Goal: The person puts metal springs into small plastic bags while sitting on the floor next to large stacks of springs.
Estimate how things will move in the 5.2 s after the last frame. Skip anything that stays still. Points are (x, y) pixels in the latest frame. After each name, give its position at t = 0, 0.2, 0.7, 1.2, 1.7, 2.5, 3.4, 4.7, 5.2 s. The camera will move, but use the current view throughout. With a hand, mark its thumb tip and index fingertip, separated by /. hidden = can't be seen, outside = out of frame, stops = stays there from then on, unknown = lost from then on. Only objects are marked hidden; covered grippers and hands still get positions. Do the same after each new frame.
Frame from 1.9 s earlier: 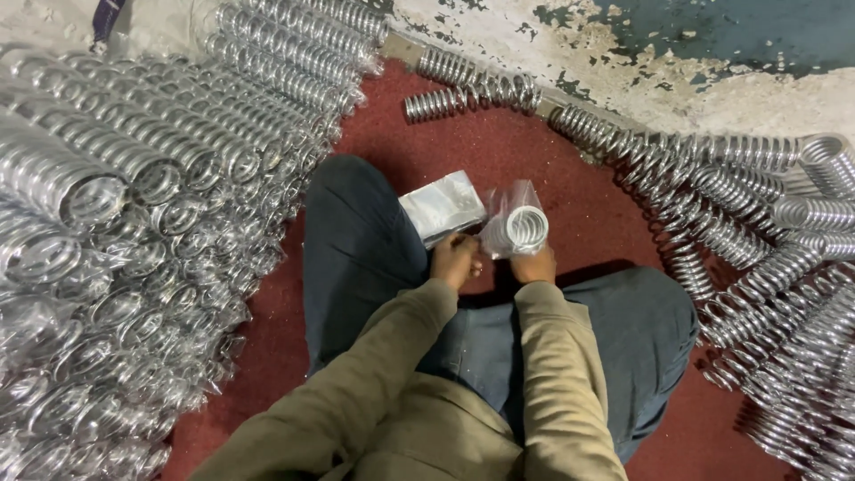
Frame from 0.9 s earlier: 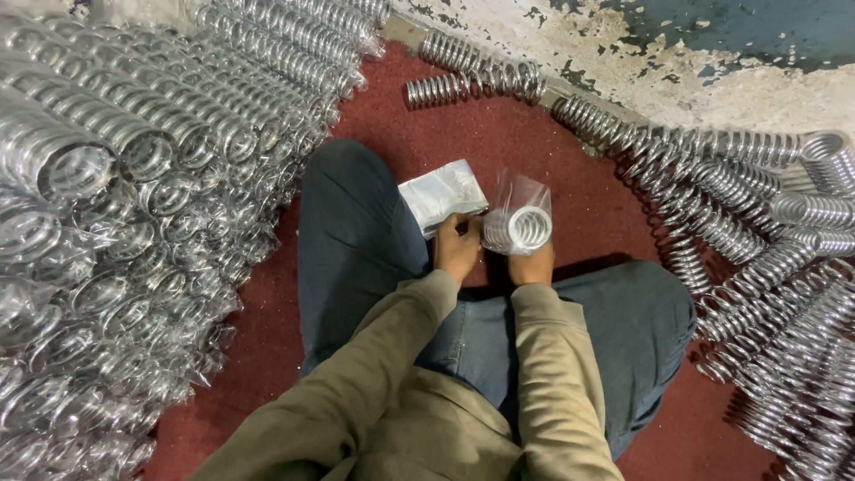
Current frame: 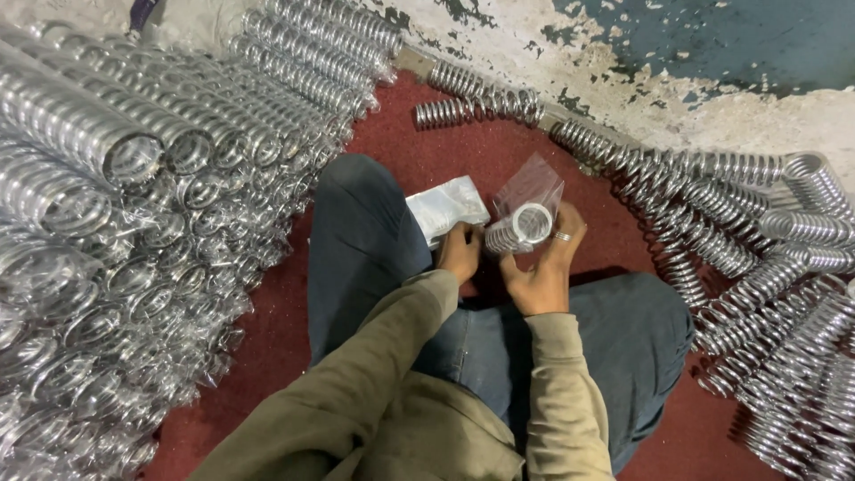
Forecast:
chrome coil spring: (520, 228) (525, 223) (520, 230) (523, 197) (502, 267) (445, 72) hidden hidden hidden
clear plastic bag: (525, 207) (531, 197) (524, 231) (527, 191) (502, 266) (448, 73) hidden hidden hidden
chrome coil spring: (474, 87) (474, 87) (474, 87) (474, 87) (474, 87) (474, 87) (471, 111) (559, 238) (644, 167)
chrome coil spring: (477, 108) (477, 108) (477, 108) (477, 108) (477, 108) (477, 108) (497, 111) (486, 129) (486, 129)
left hand: (473, 231)/(476, 229) (475, 228)/(475, 233) (472, 243)/(468, 227) (514, 248)/(493, 229) (531, 280)/(531, 255) (453, 53)/(412, 32) (468, 140)/(460, 100) (443, 173)/(437, 172) (441, 189)/(439, 171)
right hand: (507, 244)/(549, 207) (517, 211)/(554, 196) (585, 229)/(576, 220) (483, 274)/(517, 234) (504, 278)/(505, 280) (592, 311)/(595, 307) (554, 303)/(556, 299) (518, 250)/(566, 227) (593, 190)/(621, 184)

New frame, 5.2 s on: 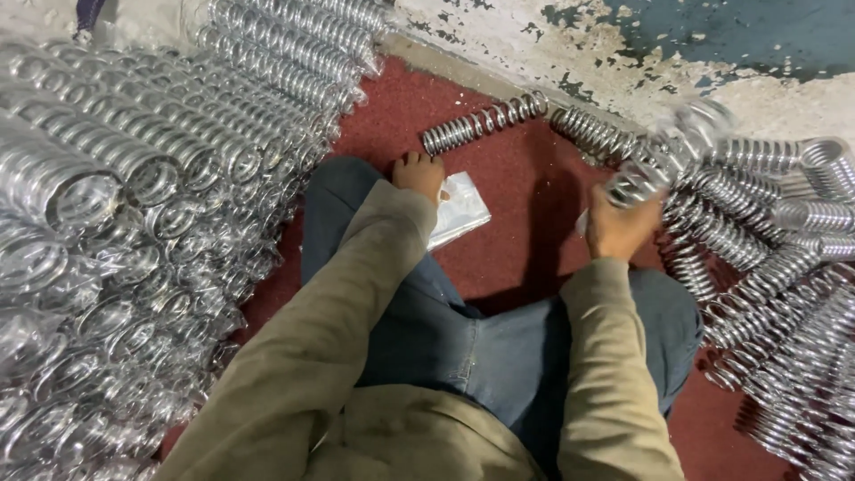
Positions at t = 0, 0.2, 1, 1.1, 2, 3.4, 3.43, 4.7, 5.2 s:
chrome coil spring: (655, 167) (573, 189) (526, 252) (523, 257) (528, 251) (522, 248) (523, 246) (511, 240) (520, 278)
chrome coil spring: (598, 136) (608, 143) (558, 173) stops
clear plastic bag: hidden hidden (471, 170) (492, 221) (479, 347) (515, 247) (516, 245) (515, 234) (521, 279)
clear plastic bag: hidden hidden hidden hidden (444, 419) (512, 312) stops
left hand: (437, 187)/(434, 168) (441, 191)/(434, 170) (455, 157)/(453, 157) (482, 193)/(476, 192) (494, 289)/(497, 314) (479, 247)/(478, 233) (479, 244)/(477, 232) (520, 291)/(493, 237) (559, 296)/(568, 257)
right hand: (600, 194)/(631, 188) (537, 225)/(561, 216) (491, 256)/(544, 222) (502, 258)/(575, 214) (530, 311)/(530, 320) (520, 248)/(535, 234) (521, 248)/(537, 233) (497, 303)/(519, 256) (534, 290)/(541, 289)

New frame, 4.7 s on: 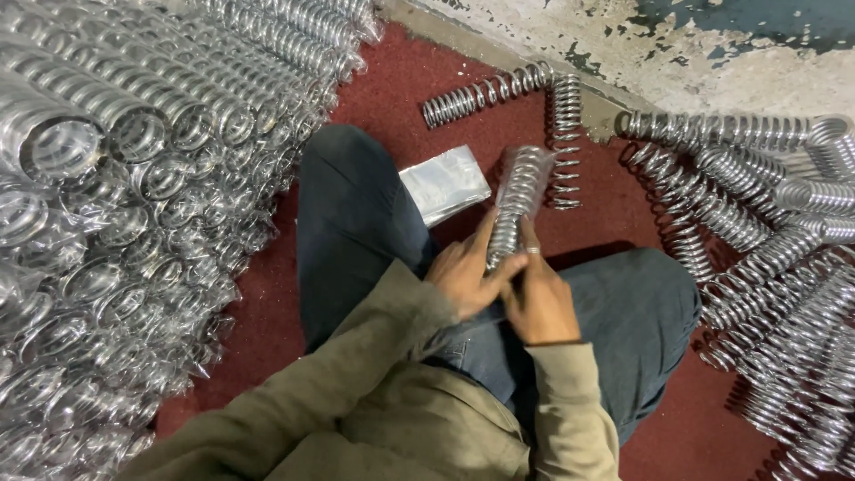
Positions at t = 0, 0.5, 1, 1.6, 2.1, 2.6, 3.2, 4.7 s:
chrome coil spring: (516, 207) (526, 243) (510, 232) hidden hidden hidden hidden hidden
chrome coil spring: (565, 139) (565, 139) (565, 139) (565, 139) (568, 137) (571, 185) (532, 208) (525, 222)
clear plastic bag: (520, 200) (527, 243) (510, 232) hidden hidden hidden hidden hidden
clear plastic bag: (513, 285) (513, 285) (513, 285) (482, 306) (484, 296) (484, 255) (492, 191) (498, 367)
left hand: (524, 258)/(496, 205) (565, 261)/(576, 222) (505, 247)/(526, 205) (305, 104)/(283, 75) (491, 225)/(459, 213) (469, 201)/(459, 186) (461, 178)/(475, 157) (514, 303)/(513, 311)
right hand: (500, 271)/(524, 223) (541, 253)/(548, 252) (522, 230)/(552, 198) (513, 293)/(520, 272) (554, 194)/(588, 159) (590, 169)/(611, 166) (510, 191)/(545, 198) (554, 289)/(549, 296)

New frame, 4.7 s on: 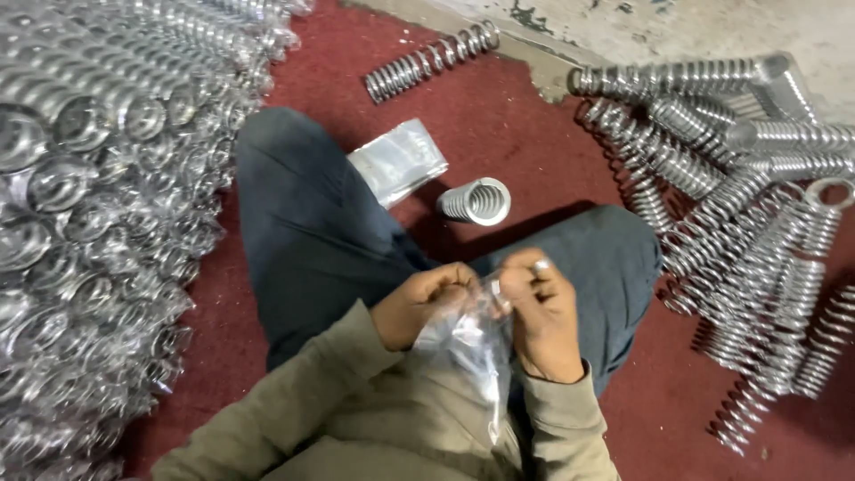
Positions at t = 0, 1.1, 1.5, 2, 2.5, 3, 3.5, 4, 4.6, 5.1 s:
chrome coil spring: (474, 202) (473, 210) (480, 215) (456, 187) (494, 232) (482, 251) (452, 175) outside hidden hidden
chrome coil spring: (432, 61) (432, 61) (432, 61) (432, 61) (432, 61) (432, 61) (432, 61) (432, 61) (555, 178) (504, 203)
clear plastic bag: (465, 350) (457, 196) (482, 215) (453, 184) (495, 234) (484, 251) (454, 177) outside hidden hidden
left hand: (471, 286)/(473, 294) (436, 202)/(431, 203) (454, 220)/(463, 188) (473, 259)/(441, 194) (517, 213)/(519, 207) (530, 256)/(524, 248) (461, 182)/(469, 145) (329, 55)/outside (460, 175)/(457, 168) (380, 122)/(375, 114)
right hand: (508, 268)/(506, 276) (468, 203)/(473, 193) (478, 216)/(482, 194) (474, 249)/(479, 207) (515, 239)/(539, 214) (490, 262)/(495, 265) (517, 255)/(547, 237) (500, 280)/(505, 265) (536, 160)/(542, 152) (458, 201)/(492, 186)

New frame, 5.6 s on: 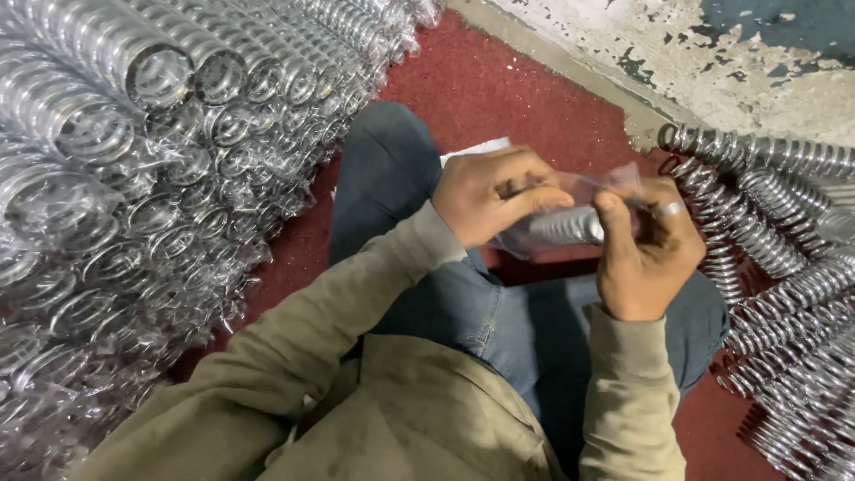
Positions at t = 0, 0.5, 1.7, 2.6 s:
clear plastic bag: (568, 211) (503, 353) (490, 337) (484, 330)
left hand: (567, 205)/(551, 186) (547, 282)/(559, 274) (544, 266)/(548, 301) (542, 245)/(535, 284)
right hand: (599, 192)/(604, 197) (602, 281)/(601, 284) (588, 281)/(587, 295) (579, 279)/(576, 286)

